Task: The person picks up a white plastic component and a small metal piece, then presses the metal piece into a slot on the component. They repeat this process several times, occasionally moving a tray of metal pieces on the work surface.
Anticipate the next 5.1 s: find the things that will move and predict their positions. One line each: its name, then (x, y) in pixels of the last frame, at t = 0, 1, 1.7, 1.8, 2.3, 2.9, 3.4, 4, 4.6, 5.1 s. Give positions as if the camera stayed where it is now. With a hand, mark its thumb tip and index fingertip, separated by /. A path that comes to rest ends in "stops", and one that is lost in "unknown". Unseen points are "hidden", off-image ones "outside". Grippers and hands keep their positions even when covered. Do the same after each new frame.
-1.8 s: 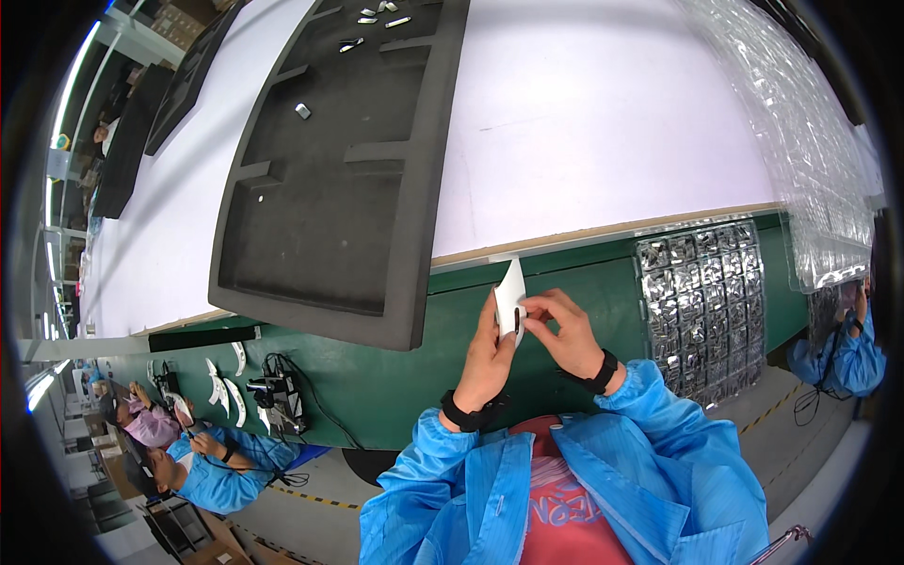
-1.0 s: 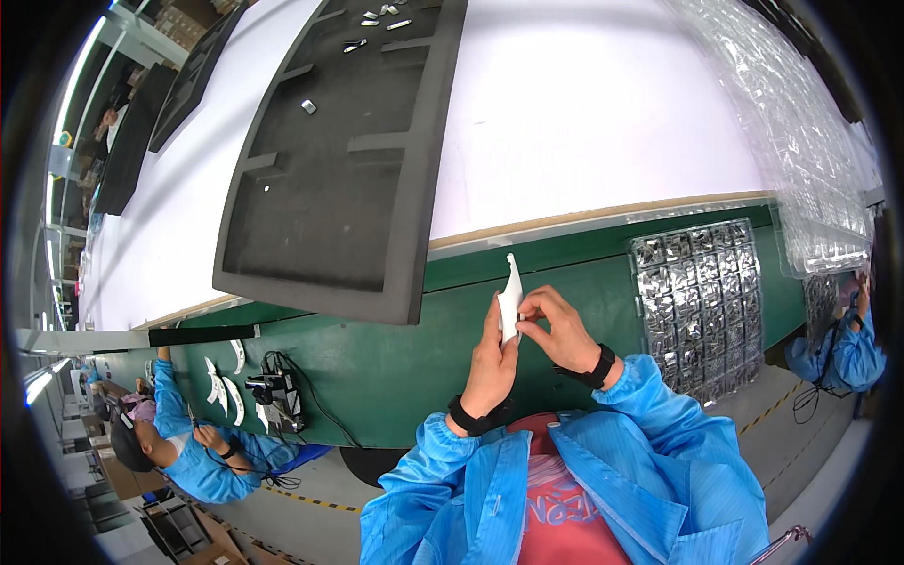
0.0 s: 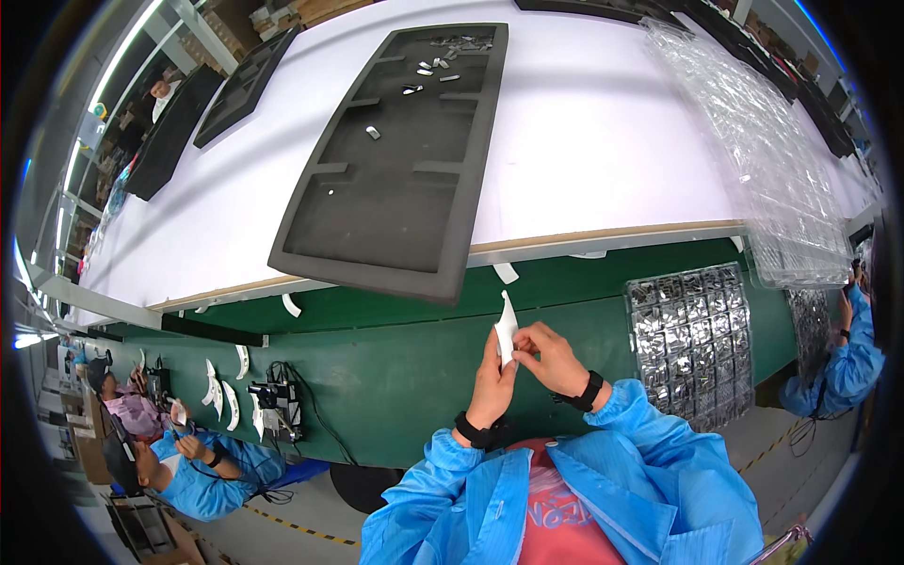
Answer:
white curved plastic component: (506, 329) (455, 383) (491, 401) (490, 401) (512, 393) (527, 404) (530, 407) (535, 404) (535, 337) (526, 321)
white curved plastic component: (589, 254) (589, 254) (589, 254) (589, 254) (589, 254) (589, 254) (589, 254) (589, 254) (526, 275) (463, 294)
small metal piece: hidden hidden hidden hidden (556, 389) (526, 404) (526, 401) hidden hidden hidden
left hand: (512, 360)/(495, 325) (471, 384)/(462, 362) (487, 405)/(480, 384) (487, 404)/(479, 383) (511, 403)/(499, 365) (525, 414)/(505, 367) (526, 416)/(508, 372) (532, 410)/(519, 370) (541, 330)/(529, 308) (434, 283)/(424, 275)
right hand: (518, 354)/(520, 340) (494, 164)/(486, 137) (566, 384)/(564, 376) (565, 383)/(563, 375) (563, 391)/(558, 383) (532, 402)/(529, 397) (532, 403)/(531, 396) (533, 397)/(546, 361) (542, 326)/(545, 304) (567, 269)/(568, 261)

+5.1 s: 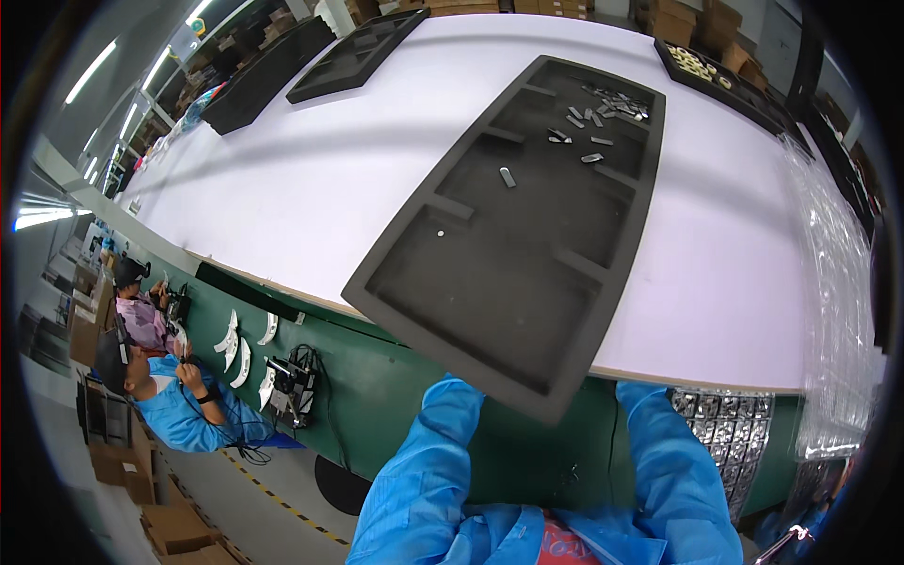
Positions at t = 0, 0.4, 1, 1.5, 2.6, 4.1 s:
white curved plastic component: (518, 439) (454, 415) (363, 373) stops
white curved plastic component: (500, 380) (468, 368) (536, 511) (513, 526) (541, 541) (560, 534)
left hand: (494, 328)/(486, 315) (428, 357)/(439, 352) (482, 449)/(491, 440) (499, 488)/(500, 469) (523, 504)/(531, 469) (541, 499)/(543, 459)
right hand: (620, 350)/(623, 342) (626, 358)/(632, 349) (566, 470)/(561, 452) (568, 488)/(568, 479) (547, 510)/(547, 505) (542, 490)/(557, 461)

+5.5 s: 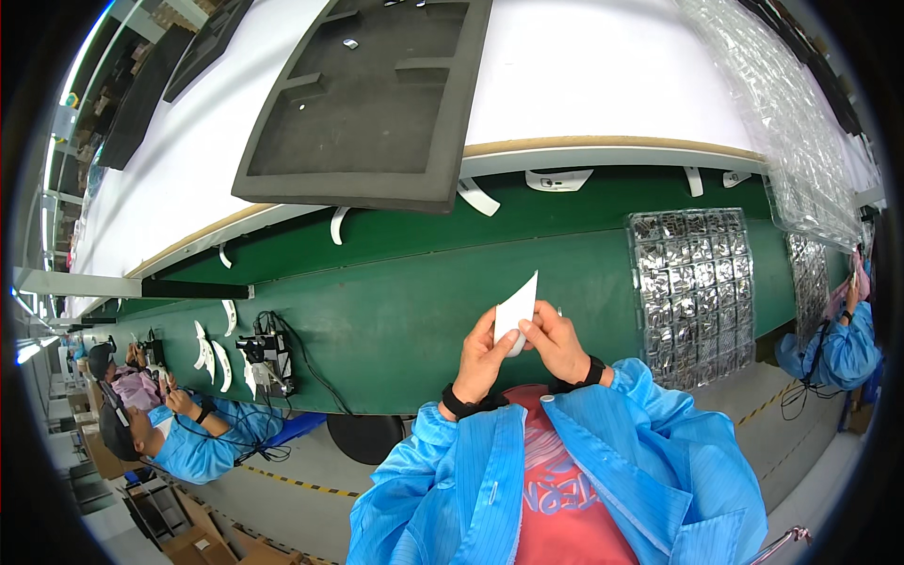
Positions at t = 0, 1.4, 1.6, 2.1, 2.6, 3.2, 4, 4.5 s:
white curved plastic component: (514, 314) (503, 311) (502, 312) (506, 314) (483, 314) (494, 310) (456, 331) (461, 329)
left hand: (515, 332)/(508, 300) (510, 347)/(490, 298) (509, 345)/(488, 300) (508, 353)/(501, 310) (500, 345)/(473, 299) (506, 346)/(486, 298) (461, 336)/(451, 313) (465, 335)/(459, 314)
right hand: (522, 321)/(519, 309) (517, 339)/(518, 326) (516, 340)/(518, 324) (517, 334)/(519, 327) (504, 339)/(500, 324) (508, 331)/(512, 323) outside (568, 318)/(564, 311)

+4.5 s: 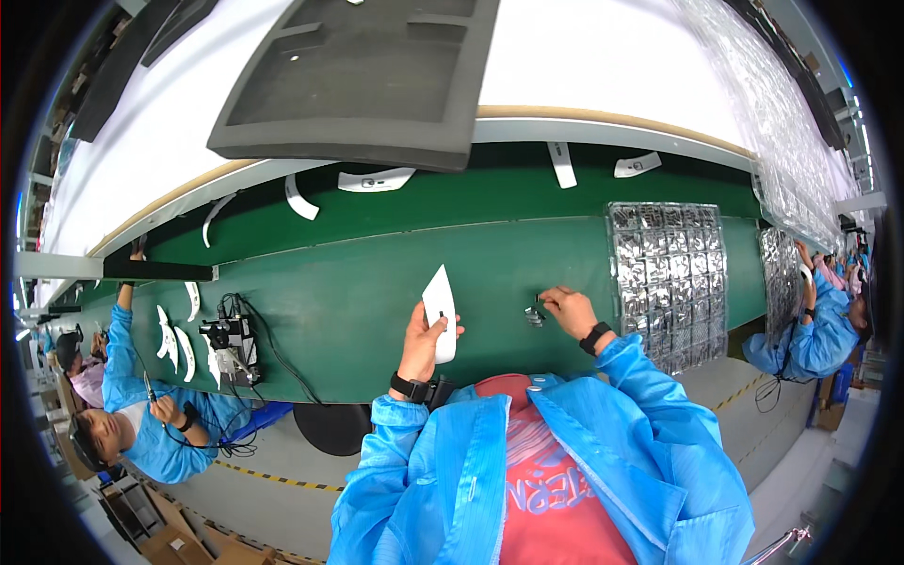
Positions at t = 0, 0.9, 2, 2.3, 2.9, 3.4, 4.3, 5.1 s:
white curved plastic component: (441, 312) (508, 307) (572, 356) (572, 366) (523, 356) (364, 212) hidden (322, 205)
white curved plastic component: (376, 179) (376, 179) (376, 179) (376, 179) (376, 179) (376, 179) hidden (410, 339)
left hand: (445, 318)/(438, 296) (467, 315)/(457, 291) (507, 339)/(482, 278) (511, 343)/(483, 281) (505, 332)/(486, 284) (398, 201)/(379, 186) (270, 192)/(267, 191) (397, 307)/(400, 301)
right hand: (548, 303)/(544, 296) (541, 301)/(541, 296) (512, 320)/(510, 314) (511, 324)/(510, 317) (504, 315)/(500, 282) (505, 252)/(499, 245) (548, 279)/(546, 275) (547, 319)/(547, 310)

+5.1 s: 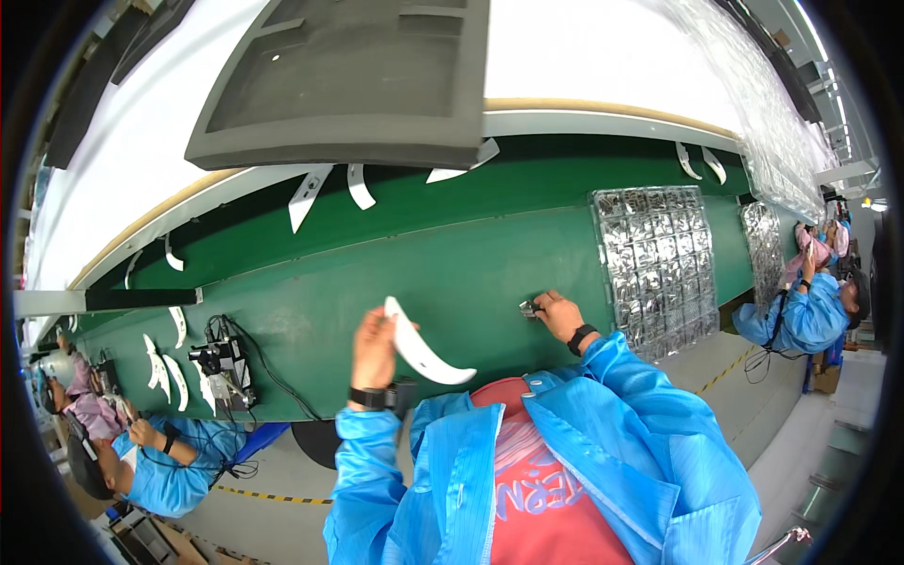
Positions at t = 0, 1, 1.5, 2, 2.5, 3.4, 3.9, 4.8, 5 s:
white curved plastic component: (420, 352) (565, 360) (589, 376) (586, 361) (583, 360) (585, 354) (584, 350) (373, 318) (301, 294)
small metal piece: hidden (543, 320) (545, 346) (539, 337) (536, 338) (536, 335) hidden hidden hidden
left hand: (389, 315)/(391, 309) (517, 322)/(526, 311) (531, 346)/(540, 332) (532, 348)/(520, 306) (534, 345)/(515, 298) (534, 344)/(519, 295) (539, 346)/(516, 294) (396, 292)/(390, 277) (336, 281)/(336, 270)
right hand: (539, 312)/(538, 303) (551, 321)/(543, 315) (551, 343)/(546, 334) (545, 339)/(543, 330) (543, 335)/(542, 328) (540, 333)/(540, 325) (540, 328)/(540, 295) (415, 240)/(409, 224) (349, 203)/(340, 184)

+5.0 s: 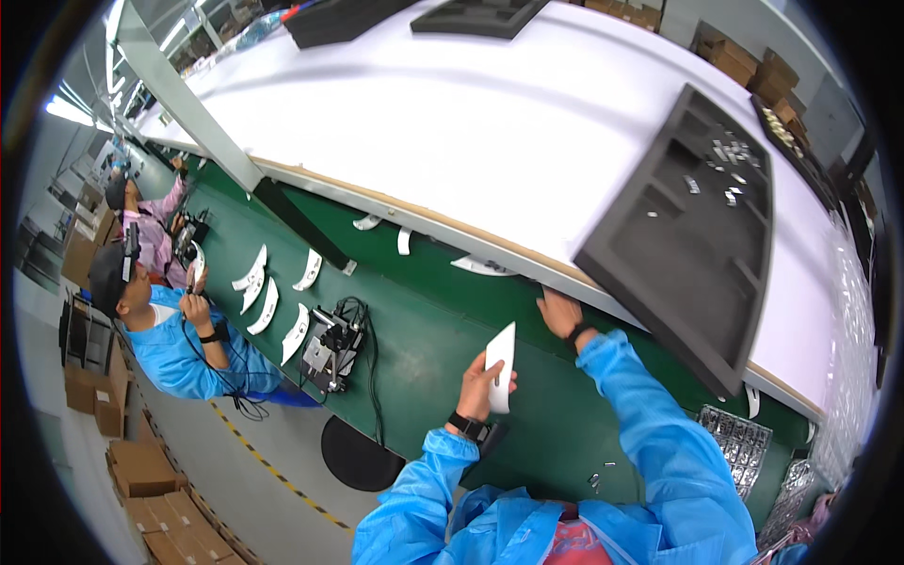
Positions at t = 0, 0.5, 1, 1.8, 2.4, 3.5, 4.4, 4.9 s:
white curved plastic component: (500, 367) (463, 261) (534, 341) (674, 512) stops
white curved plastic component: (483, 264) (545, 336) (617, 425) (550, 447) (534, 455) (572, 426) (581, 445) (582, 446)
left hand: (502, 362)/(504, 351) (483, 313)/(487, 303) (501, 279)/(500, 266) (571, 487)/(580, 461) (570, 496)/(577, 473) (607, 484)/(609, 468) (602, 498)/(610, 459) (605, 496)/(613, 463)
right hand: (541, 303)/(543, 283) (564, 326)/(563, 314) (654, 437)/(652, 427) (620, 461)/(610, 451) (615, 462)/(617, 459) (636, 458)/(635, 456) (621, 493)/(621, 489) (617, 493)/(626, 486)

